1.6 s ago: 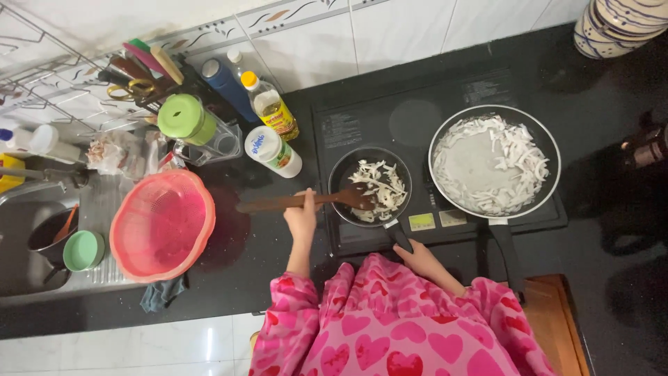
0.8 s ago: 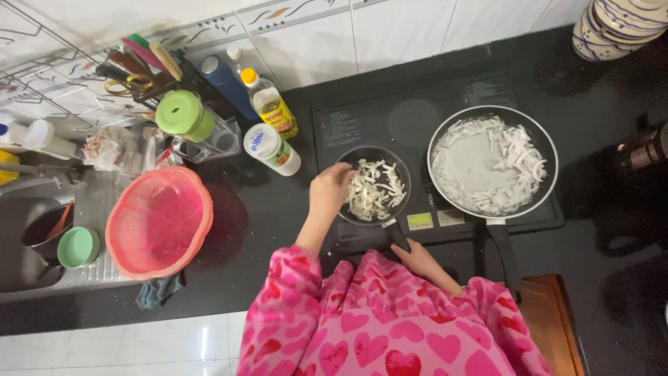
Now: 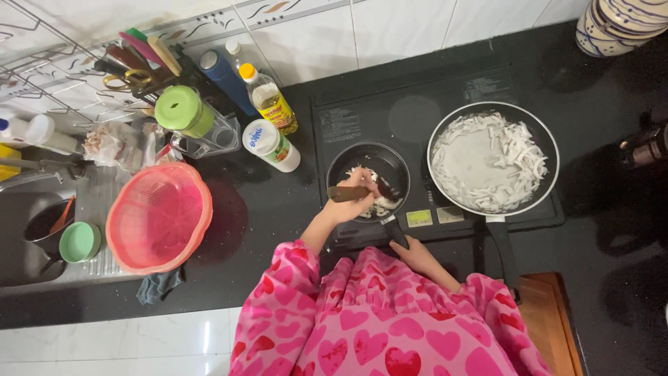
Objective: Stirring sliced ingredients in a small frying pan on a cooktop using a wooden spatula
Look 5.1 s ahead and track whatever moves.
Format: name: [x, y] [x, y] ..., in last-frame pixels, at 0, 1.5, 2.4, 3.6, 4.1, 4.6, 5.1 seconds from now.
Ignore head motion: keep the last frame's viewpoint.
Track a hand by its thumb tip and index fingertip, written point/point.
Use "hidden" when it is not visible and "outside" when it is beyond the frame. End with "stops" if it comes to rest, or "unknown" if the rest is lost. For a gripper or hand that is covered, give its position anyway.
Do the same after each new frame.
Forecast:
wooden spatula: [363, 191] [348, 193] [340, 169] [356, 150] [366, 180] [332, 161] [295, 214]
left hand: [375, 195]/[373, 185] [358, 191]/[359, 180] [350, 161]/[355, 156] [361, 151]/[359, 140] [381, 193]/[386, 189] [350, 167]/[352, 165] [295, 205]/[301, 204]

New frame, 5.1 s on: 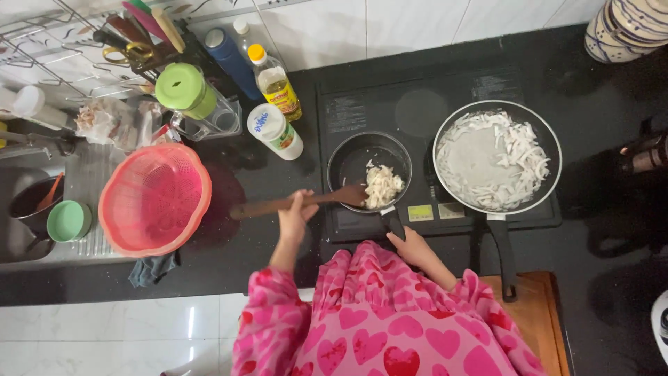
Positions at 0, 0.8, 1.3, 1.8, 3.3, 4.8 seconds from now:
wooden spatula: [300, 203] [307, 200] [327, 193] [329, 180] [322, 165] [363, 135]
left hand: [300, 193]/[305, 192] [320, 187]/[323, 185] [339, 185]/[342, 179] [335, 169]/[338, 165] [332, 156]/[336, 154] [381, 144]/[373, 147]

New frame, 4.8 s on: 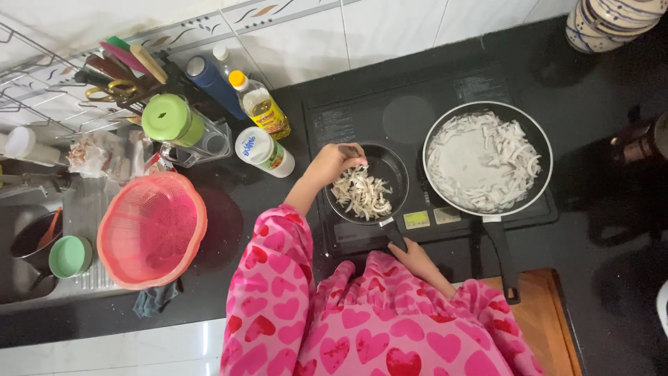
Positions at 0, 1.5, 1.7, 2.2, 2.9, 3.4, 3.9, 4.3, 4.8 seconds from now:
wooden spatula: [351, 153] [300, 226] [303, 225] [305, 203] [319, 191] [317, 173] [328, 183] [340, 174] [322, 157]
left hand: [369, 160]/[362, 164] [296, 218]/[300, 215] [316, 215]/[315, 210] [310, 192]/[311, 185] [324, 178]/[329, 170] [319, 162]/[323, 154] [335, 173]/[339, 165] [344, 163]/[347, 157] [329, 152]/[332, 145]

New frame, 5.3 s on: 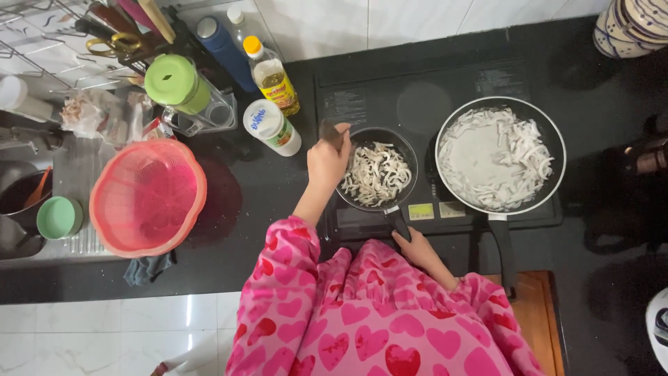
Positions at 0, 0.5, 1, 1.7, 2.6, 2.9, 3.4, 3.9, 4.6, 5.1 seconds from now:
wooden spatula: [336, 140] [357, 158] [384, 146] [353, 128] [336, 138] [336, 150] [347, 164] [361, 155] [371, 177] [355, 152]
left hand: [344, 134]/[347, 129] [367, 150]/[371, 149] [397, 144]/[399, 144] [361, 122]/[363, 117] [343, 134]/[347, 129] [344, 147]/[346, 142] [356, 159]/[359, 153] [365, 149]/[371, 145] [391, 188]/[389, 187] [377, 162]/[373, 159]

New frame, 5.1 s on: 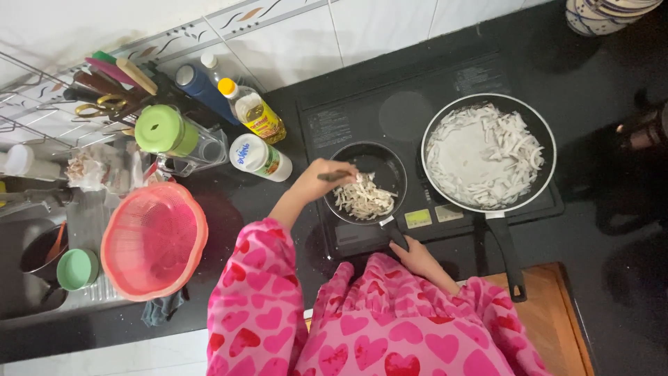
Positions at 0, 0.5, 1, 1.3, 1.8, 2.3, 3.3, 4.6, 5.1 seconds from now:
wooden spatula: [337, 175] [343, 158] [279, 196] [307, 234] [303, 235] [323, 231] [336, 181] [360, 173] [366, 197]
left hand: [360, 182]/[356, 179] [361, 164]/[361, 163] [285, 188]/[290, 188] [313, 225]/[317, 223] [304, 225]/[310, 222] [338, 229]/[337, 222] [343, 171]/[344, 180] [372, 167]/[368, 163] [382, 192]/[375, 187]

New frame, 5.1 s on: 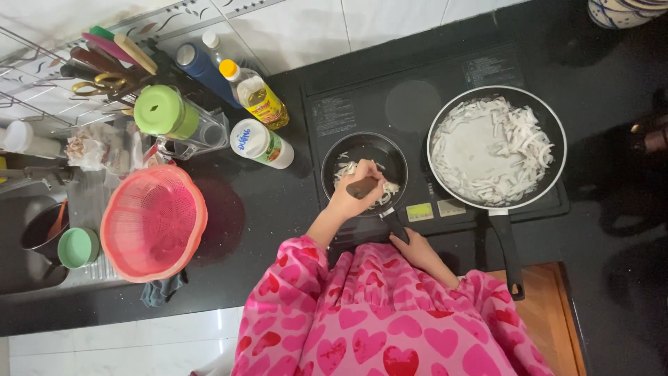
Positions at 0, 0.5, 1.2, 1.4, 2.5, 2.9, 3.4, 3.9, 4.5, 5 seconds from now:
wooden spatula: [365, 186] [334, 157] [295, 150] [274, 175] [300, 218] [312, 218] [310, 201] [317, 184] [350, 213] [322, 169]
left hand: [383, 182]/[375, 176] [361, 161]/[360, 159] [309, 146]/[308, 149] [276, 167]/[284, 170] [293, 211]/[301, 210] [326, 215]/[322, 208] [320, 191]/[321, 193] [326, 173]/[328, 179] [356, 209]/[360, 212] [334, 159]/[330, 159]

